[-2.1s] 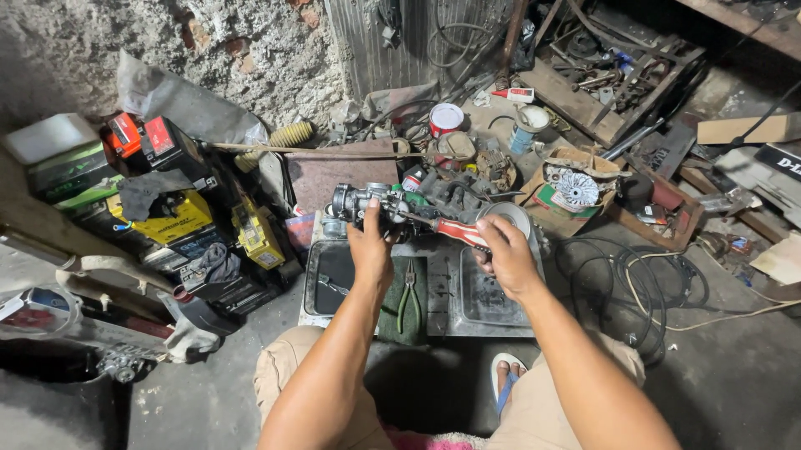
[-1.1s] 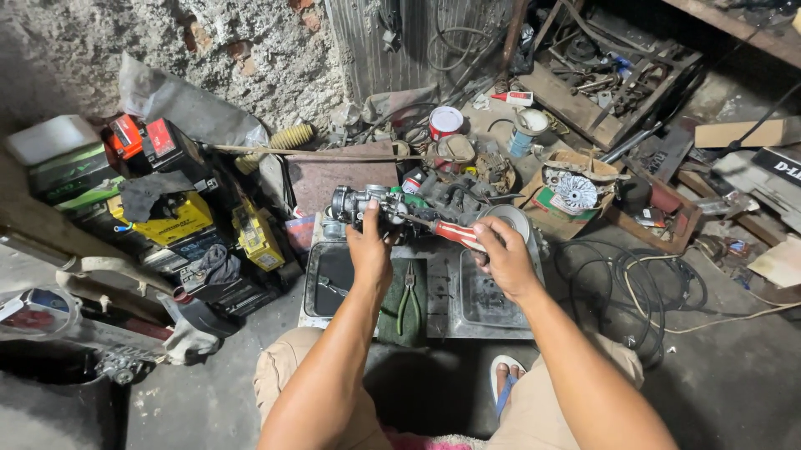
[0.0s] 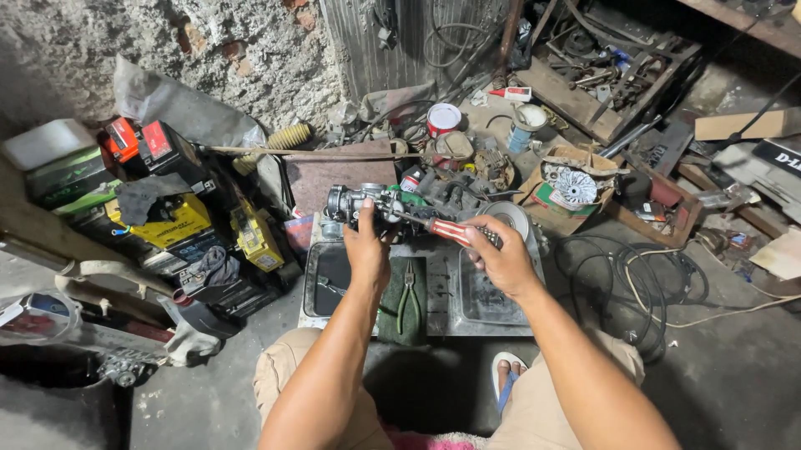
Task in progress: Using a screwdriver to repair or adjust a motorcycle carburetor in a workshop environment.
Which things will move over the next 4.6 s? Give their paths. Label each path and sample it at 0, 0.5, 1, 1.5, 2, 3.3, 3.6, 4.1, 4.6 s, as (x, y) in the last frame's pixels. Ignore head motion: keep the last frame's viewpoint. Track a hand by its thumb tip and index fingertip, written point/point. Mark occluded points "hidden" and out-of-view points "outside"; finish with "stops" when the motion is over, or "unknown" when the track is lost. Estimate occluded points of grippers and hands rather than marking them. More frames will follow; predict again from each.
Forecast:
right hand: (466, 230)/(460, 225) (475, 228)/(475, 221) (474, 224)/(464, 227) (489, 215)/(471, 218) (487, 214)/(471, 226) (479, 222)/(470, 228) (471, 228)/(460, 232) stops

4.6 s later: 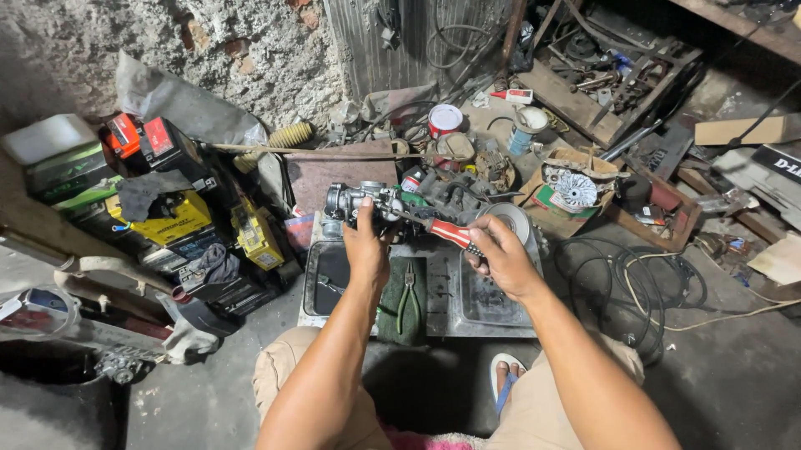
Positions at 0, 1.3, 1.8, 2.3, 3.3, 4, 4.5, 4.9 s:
right hand: (472, 231)/(466, 231) (488, 218)/(472, 224) (489, 216)/(467, 225) (474, 227)/(465, 229) (465, 236)/(463, 225) (489, 218)/(468, 227) (475, 227)/(467, 225) (481, 219)/(472, 228)

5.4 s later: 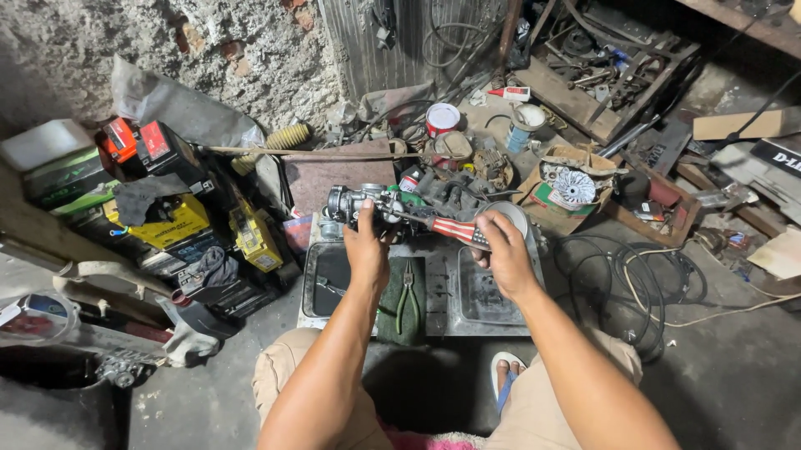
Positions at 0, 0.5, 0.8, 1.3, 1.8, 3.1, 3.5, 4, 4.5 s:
right hand: (479, 219)/(472, 226) (471, 225)/(460, 225) (471, 224)/(468, 218) (482, 215)/(471, 227) (467, 228)/(465, 223) (482, 221)/(464, 225) (466, 233)/(465, 224) (477, 219)/(470, 223) (475, 222)/(471, 222)

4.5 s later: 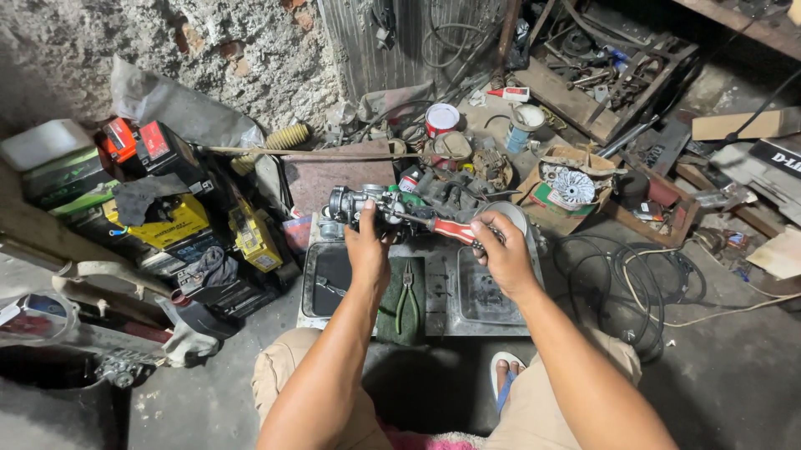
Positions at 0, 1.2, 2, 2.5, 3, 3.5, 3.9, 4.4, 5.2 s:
right hand: (474, 222)/(470, 222) (466, 227)/(465, 219) (475, 221)/(465, 220) (497, 211)/(471, 220) (475, 221)/(465, 221) (481, 217)/(467, 221) (474, 222)/(467, 216) (487, 215)/(470, 220) (483, 214)/(474, 225)

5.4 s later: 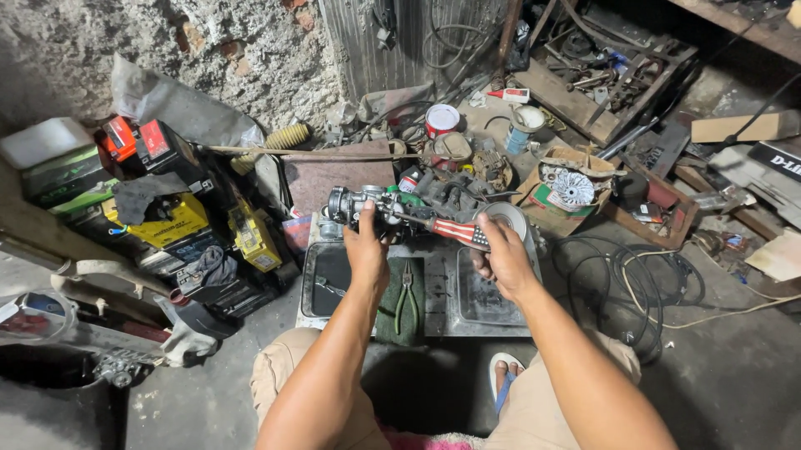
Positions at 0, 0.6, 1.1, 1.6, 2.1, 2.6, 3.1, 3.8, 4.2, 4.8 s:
right hand: (481, 216)/(472, 232) (472, 224)/(466, 221) (481, 216)/(470, 226) (474, 220)/(467, 222) (470, 227)/(469, 221) (472, 225)/(466, 231) (464, 233)/(468, 227) (496, 213)/(469, 224) (472, 226)/(460, 223) (472, 224)/(466, 227)

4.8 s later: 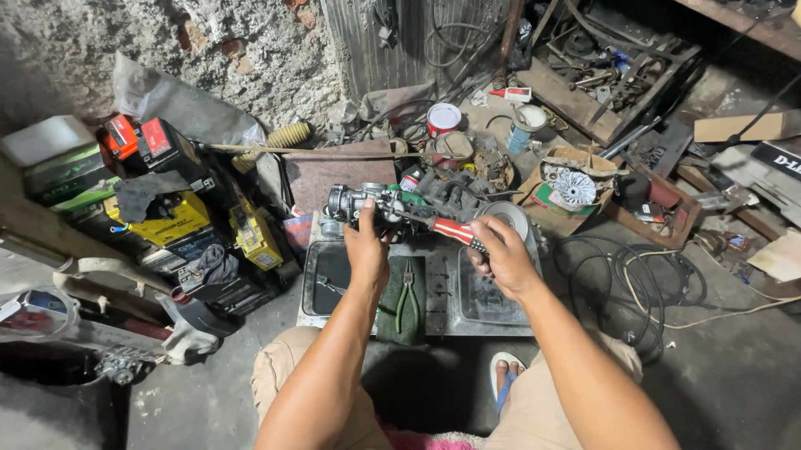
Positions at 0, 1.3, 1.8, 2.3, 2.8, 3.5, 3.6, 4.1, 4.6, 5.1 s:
right hand: (473, 223)/(467, 226) (489, 214)/(474, 219) (473, 223)/(466, 223) (468, 228)/(470, 219) (470, 229)/(468, 224) (475, 222)/(471, 228) (472, 225)/(472, 225) (478, 220)/(469, 225) (477, 218)/(472, 226) (488, 216)/(479, 221)

